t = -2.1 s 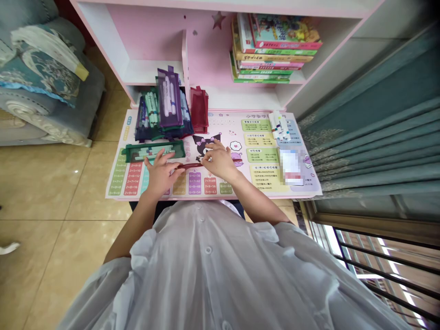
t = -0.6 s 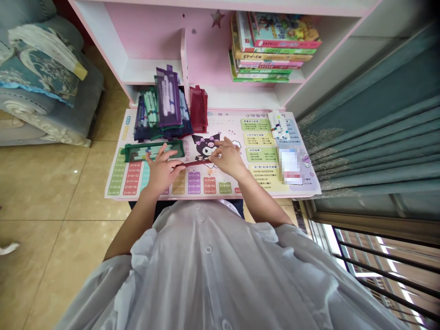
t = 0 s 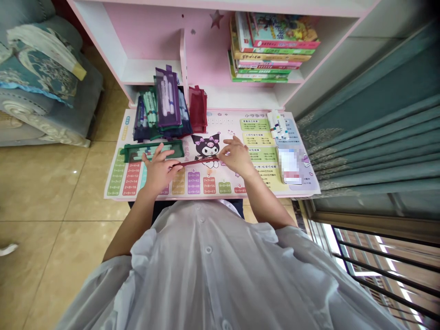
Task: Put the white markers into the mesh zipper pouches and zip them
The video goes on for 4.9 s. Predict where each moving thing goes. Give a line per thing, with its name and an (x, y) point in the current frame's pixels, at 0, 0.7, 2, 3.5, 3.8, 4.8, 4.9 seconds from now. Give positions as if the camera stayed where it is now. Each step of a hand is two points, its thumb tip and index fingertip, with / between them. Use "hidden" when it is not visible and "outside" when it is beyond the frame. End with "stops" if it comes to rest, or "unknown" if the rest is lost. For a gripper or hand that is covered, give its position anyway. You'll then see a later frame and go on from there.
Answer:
left hand: (180, 165)/(182, 167) (179, 166)/(181, 167) (178, 165)/(180, 168) (206, 165)/(200, 166) (201, 164)/(199, 165) (197, 161)/(197, 166) (198, 160)/(197, 166)
right hand: (218, 156)/(219, 160) (226, 154)/(227, 158) (235, 152)/(236, 155) (209, 160)/(209, 165) (208, 161)/(208, 165) (271, 126)/(273, 127) (271, 126)/(272, 128)

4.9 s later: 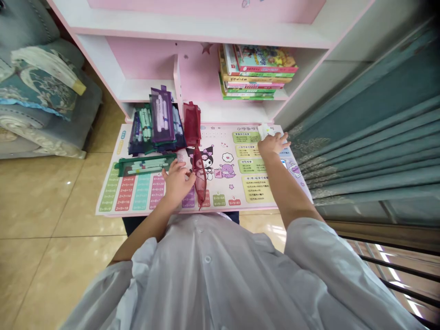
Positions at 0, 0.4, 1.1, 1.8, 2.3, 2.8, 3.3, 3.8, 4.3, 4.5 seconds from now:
white marker: hidden hidden hidden hidden hidden (264, 133) (219, 148) (198, 172) (197, 170) (196, 167)
right hand: (262, 139)/(264, 140) (257, 145)/(259, 144) (202, 182)/(203, 185) (232, 148)/(230, 150) (268, 142)/(273, 139) (264, 143)/(265, 142) (226, 164)/(228, 170) (202, 183)/(205, 188) (198, 180)/(199, 178) (200, 175)/(203, 175)

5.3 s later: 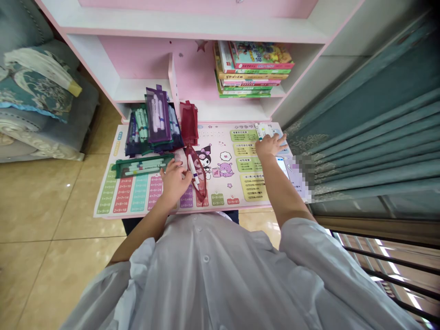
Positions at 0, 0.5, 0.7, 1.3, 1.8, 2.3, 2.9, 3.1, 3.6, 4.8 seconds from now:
red mesh zipper pouch: (197, 175) (198, 176) (197, 175) (196, 175) (196, 175) (192, 174) (191, 174) (187, 175) (182, 173) (182, 172)
white marker: (258, 131) (254, 135) (237, 141) (191, 170) (191, 171) hidden hidden hidden hidden hidden
left hand: (187, 173)/(189, 178) (187, 173)/(188, 177) (187, 173)/(188, 177) (186, 174)/(187, 178) (185, 174)/(187, 177) (181, 175)/(186, 176) (176, 171)/(182, 174) (186, 169)/(191, 172) (213, 172)/(213, 174) (209, 169)/(210, 174)
right hand: (261, 142)/(264, 140) (253, 144)/(254, 144) (239, 152)/(239, 156) (198, 181)/(200, 184) (193, 182)/(197, 180) (211, 163)/(207, 160) (212, 172)/(213, 170) (211, 174)/(213, 173) stops

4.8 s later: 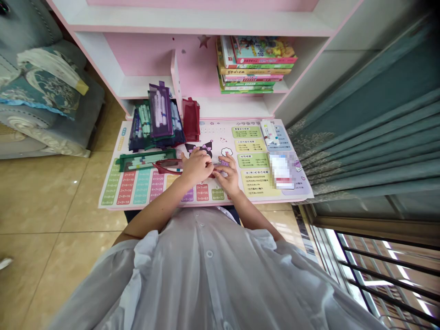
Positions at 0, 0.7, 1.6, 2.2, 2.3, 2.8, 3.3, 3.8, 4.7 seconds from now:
red mesh zipper pouch: (183, 167) (187, 168) (189, 169) (189, 169) (189, 169) (192, 170) (196, 171) stops
left hand: (209, 164)/(211, 169) (202, 164)/(205, 168) (197, 165)/(199, 169) (193, 165)/(195, 169) (192, 165)/(194, 168) (188, 165)/(190, 168) (185, 165)/(187, 170) (183, 167)/(185, 170) (177, 166)/(179, 169)
right hand: (213, 171)/(213, 171) (214, 171)/(214, 171) (213, 171)/(215, 171) (213, 172)/(214, 171) (214, 171)/(215, 171) (215, 171)/(216, 171) (216, 172)/(217, 172) (218, 172)/(218, 173) (225, 172)/(225, 173)

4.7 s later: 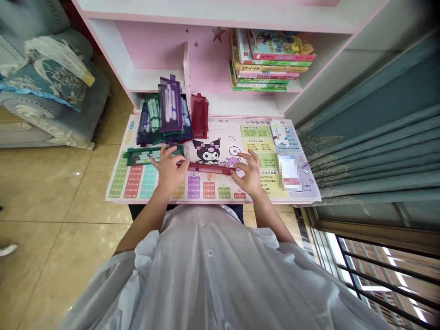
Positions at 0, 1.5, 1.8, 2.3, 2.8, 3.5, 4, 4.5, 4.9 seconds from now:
red mesh zipper pouch: (207, 169) (209, 167) (209, 167) (200, 166) (160, 159) (160, 159) (160, 168) stops
red mesh zipper pouch: (200, 116) (200, 116) (200, 116) (200, 116) (200, 116) (200, 116) (200, 116) (200, 118) (218, 119)
left hand: (185, 162)/(186, 165) (175, 158)/(176, 161) (177, 160)/(176, 160) (171, 162)/(170, 164) (132, 155)/(131, 159) (135, 157)/(131, 158) (140, 156)/(133, 154) (153, 156)/(147, 152) (176, 157)/(173, 153)
right hand: (233, 170)/(233, 171) (239, 169)/(240, 171) (239, 168)/(239, 170) (230, 162)/(231, 163) (188, 149)/(190, 149) (182, 149)/(186, 148) (204, 129)/(210, 132) (209, 128)/(211, 131) (232, 139)/(235, 144)

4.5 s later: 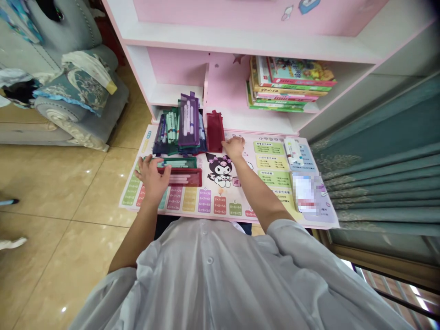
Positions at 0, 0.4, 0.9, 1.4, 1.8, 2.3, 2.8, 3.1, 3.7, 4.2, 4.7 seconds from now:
red mesh zipper pouch: (215, 131) (235, 136) (225, 180) (227, 186) (229, 188) (230, 188) (230, 189) (231, 189) (231, 190) (231, 188) (228, 187)
left hand: (169, 166)/(163, 161) (191, 170)/(188, 165) (198, 179)/(192, 166) (199, 187)/(196, 188) (199, 192)/(201, 191) (199, 193)/(202, 192) (201, 193)/(203, 193) (202, 192)/(203, 192) (203, 192)/(203, 191) (206, 191)/(205, 192) (202, 189)/(200, 190)
right hand: (223, 142)/(224, 144) (247, 155)/(249, 160) (260, 191)/(262, 192) (252, 185)/(255, 186) (206, 193)/(209, 190) (201, 190)/(201, 195) (205, 190)/(206, 195) (207, 191)/(207, 195) (210, 191)/(209, 195) (210, 189)/(209, 194) (217, 186)/(218, 191)

